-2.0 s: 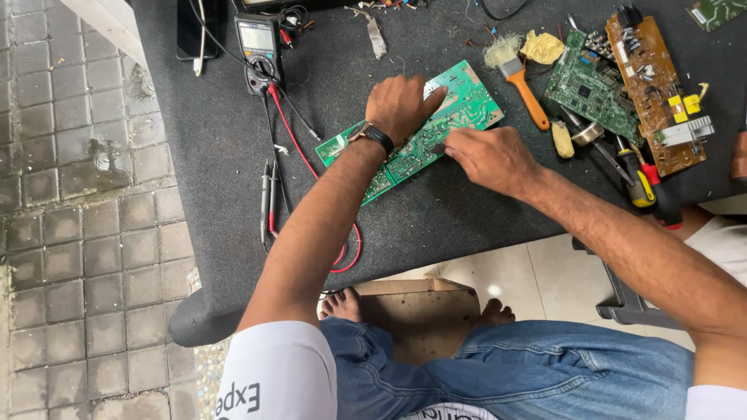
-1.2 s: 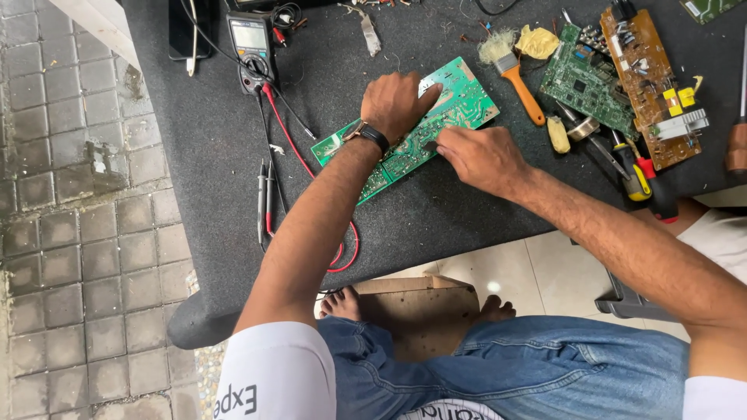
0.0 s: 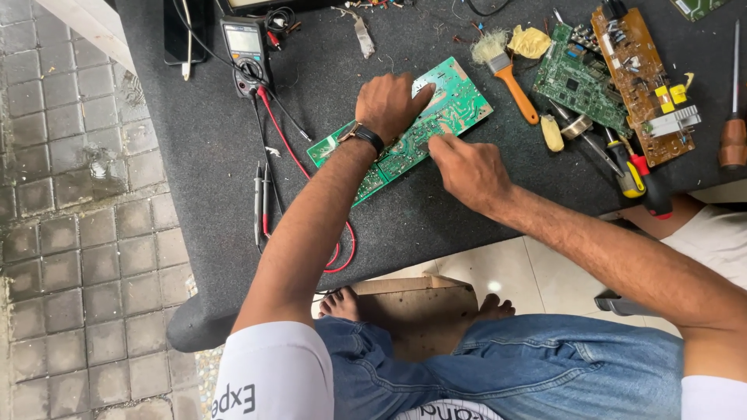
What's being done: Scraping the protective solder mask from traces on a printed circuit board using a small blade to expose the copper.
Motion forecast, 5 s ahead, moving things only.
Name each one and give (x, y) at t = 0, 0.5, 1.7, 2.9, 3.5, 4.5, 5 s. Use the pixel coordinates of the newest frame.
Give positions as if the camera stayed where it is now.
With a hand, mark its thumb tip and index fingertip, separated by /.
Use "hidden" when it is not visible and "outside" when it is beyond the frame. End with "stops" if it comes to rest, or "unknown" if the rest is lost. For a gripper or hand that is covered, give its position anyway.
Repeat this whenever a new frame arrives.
small metal blade: (425, 147) (425, 145) (435, 141) stops
right hand: (439, 145)/(445, 159) (437, 144)/(444, 158) (443, 145)/(451, 145) stops

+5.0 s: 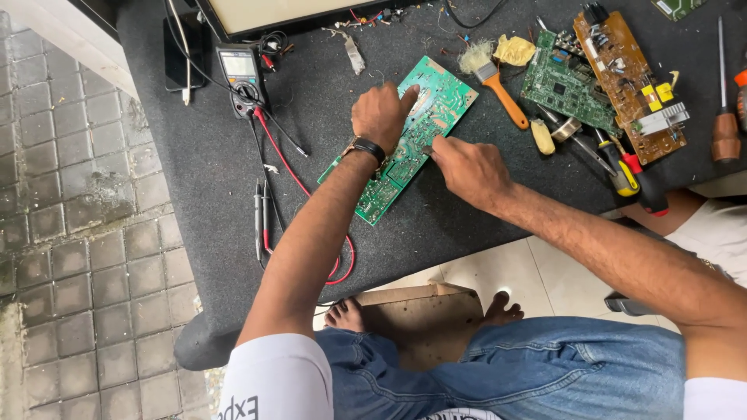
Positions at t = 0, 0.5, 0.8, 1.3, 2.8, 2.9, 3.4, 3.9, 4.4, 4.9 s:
long green circuit board: (399, 140) (398, 140) (398, 140) (399, 139) (398, 138) (396, 139) (399, 138) (369, 77) (403, 75) (381, 94)
small metal blade: (427, 150) (426, 149) (426, 147) (430, 148) (423, 145) (422, 145) (423, 149) (437, 145) (434, 148) (443, 144)
left hand: (422, 85)/(394, 106) (420, 85)/(394, 105) (422, 86)/(394, 106) (423, 86)/(394, 104) (418, 84)/(393, 104) (417, 84)/(392, 106) (414, 87)/(390, 104) (417, 32)/(390, 29) (415, 58)/(409, 55) (417, 102)/(380, 50)
right hand: (435, 153)/(441, 156) (434, 152)/(441, 156) (435, 149)/(442, 152) (437, 155)/(442, 156) (430, 148)/(435, 153) (429, 149)/(437, 151) (432, 153)/(436, 149) (444, 147)/(448, 148) (439, 153)/(446, 152) (447, 144)/(451, 145)

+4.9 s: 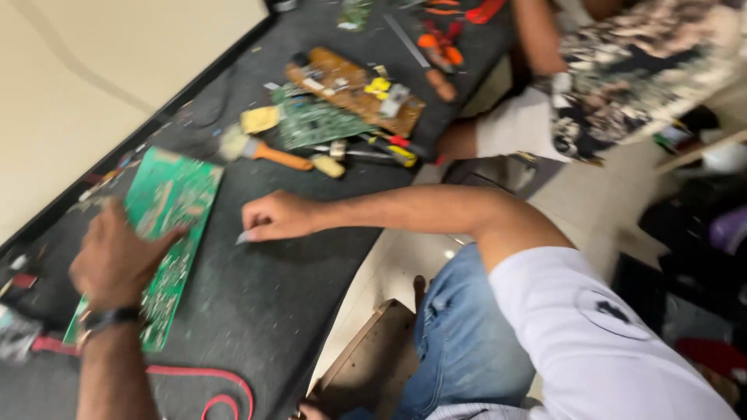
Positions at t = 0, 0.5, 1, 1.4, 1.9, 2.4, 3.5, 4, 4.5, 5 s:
long green circuit board: (152, 243) (156, 247) (36, 169) (26, 185) (87, 201) (146, 227) (97, 219) (94, 224) (105, 210) (150, 210)
small metal blade: (243, 238) (230, 243) (229, 245) (231, 245) (236, 244) hidden (237, 220) (227, 221) (232, 218) (237, 219)
left hand: (189, 226)/(122, 209) (155, 224)/(121, 220) (31, 181)/(18, 164) outside/(4, 197) outside/(14, 202) (79, 212)/(79, 217) (42, 221)/(32, 220) (64, 217)/(30, 199) outside/(17, 216) (100, 184)/(91, 236)
right hand: (246, 236)/(251, 233) (234, 239)/(238, 236) (234, 239)/(241, 242) (236, 239)/(240, 240) (237, 239)/(245, 239) (224, 246)/(221, 245) (242, 222)/(229, 210) (239, 223)/(227, 212) (243, 217)/(235, 211) (245, 220)/(236, 213)

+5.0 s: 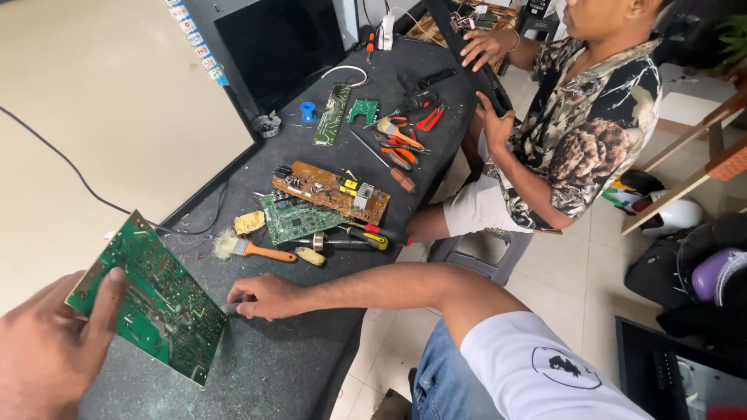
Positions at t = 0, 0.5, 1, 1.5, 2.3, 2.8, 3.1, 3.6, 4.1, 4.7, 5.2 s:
long green circuit board: (158, 300) (178, 298) (163, 302) (174, 303) (166, 301) (166, 303) (173, 298) (168, 296) (158, 293) (112, 316) (82, 334)
left hand: (121, 280)/(105, 326) (155, 271)/(147, 300) (139, 260)/(109, 303) (143, 263)/(114, 273) (129, 260)/(113, 300) (123, 268)/(109, 307) (148, 261)/(131, 351) (129, 260)/(118, 339) (108, 260)/(114, 308) (69, 284)/(68, 328) outside/(5, 359)

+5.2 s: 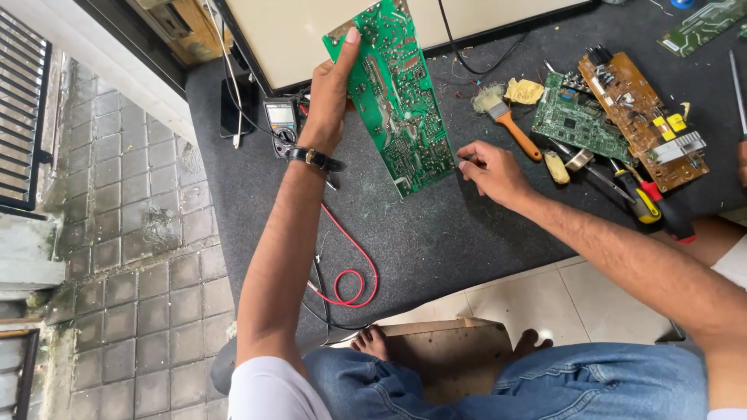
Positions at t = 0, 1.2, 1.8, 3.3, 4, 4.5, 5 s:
long green circuit board: (394, 99) (412, 185) (414, 182) (414, 185) (411, 195) stops
small metal blade: (459, 162) (426, 164) (423, 165) (423, 167) (431, 168) (440, 170) (439, 172)
left hand: (356, 38)/(348, 81) (410, 116)/(400, 138) (414, 114)/(395, 140) (419, 117)/(399, 140) (428, 118)/(398, 139) (433, 122)/(399, 143) (433, 123)/(399, 145)
right hand: (462, 164)/(459, 159) (438, 164)/(436, 164) (431, 165)/(442, 169) (431, 165)/(442, 171) (438, 171)/(446, 167) (446, 172)/(454, 169) (441, 176)/(451, 172)

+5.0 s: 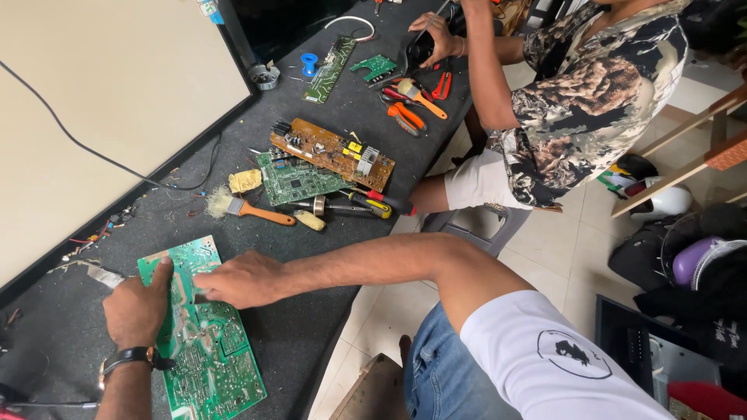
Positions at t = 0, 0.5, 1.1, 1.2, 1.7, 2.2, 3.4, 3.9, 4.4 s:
small metal blade: (202, 299) (193, 298) (189, 308) (185, 300) (182, 305) (185, 305) (198, 310) (195, 301) (198, 302)
left hand: (167, 258)/(150, 297) (153, 261)/(148, 289) (156, 262)/(148, 285) (154, 261)/(147, 293) (155, 261)/(147, 291) (159, 261)/(151, 291) (185, 259)/(142, 274) unknown
right hand: (208, 299)/(214, 290) (199, 296)/(203, 287) (200, 306)/(202, 298) (195, 294)/(200, 287) (191, 300)/(197, 293) (195, 298)/(200, 293) (207, 315)/(202, 303) (204, 306)/(199, 296) (208, 303)/(202, 296)

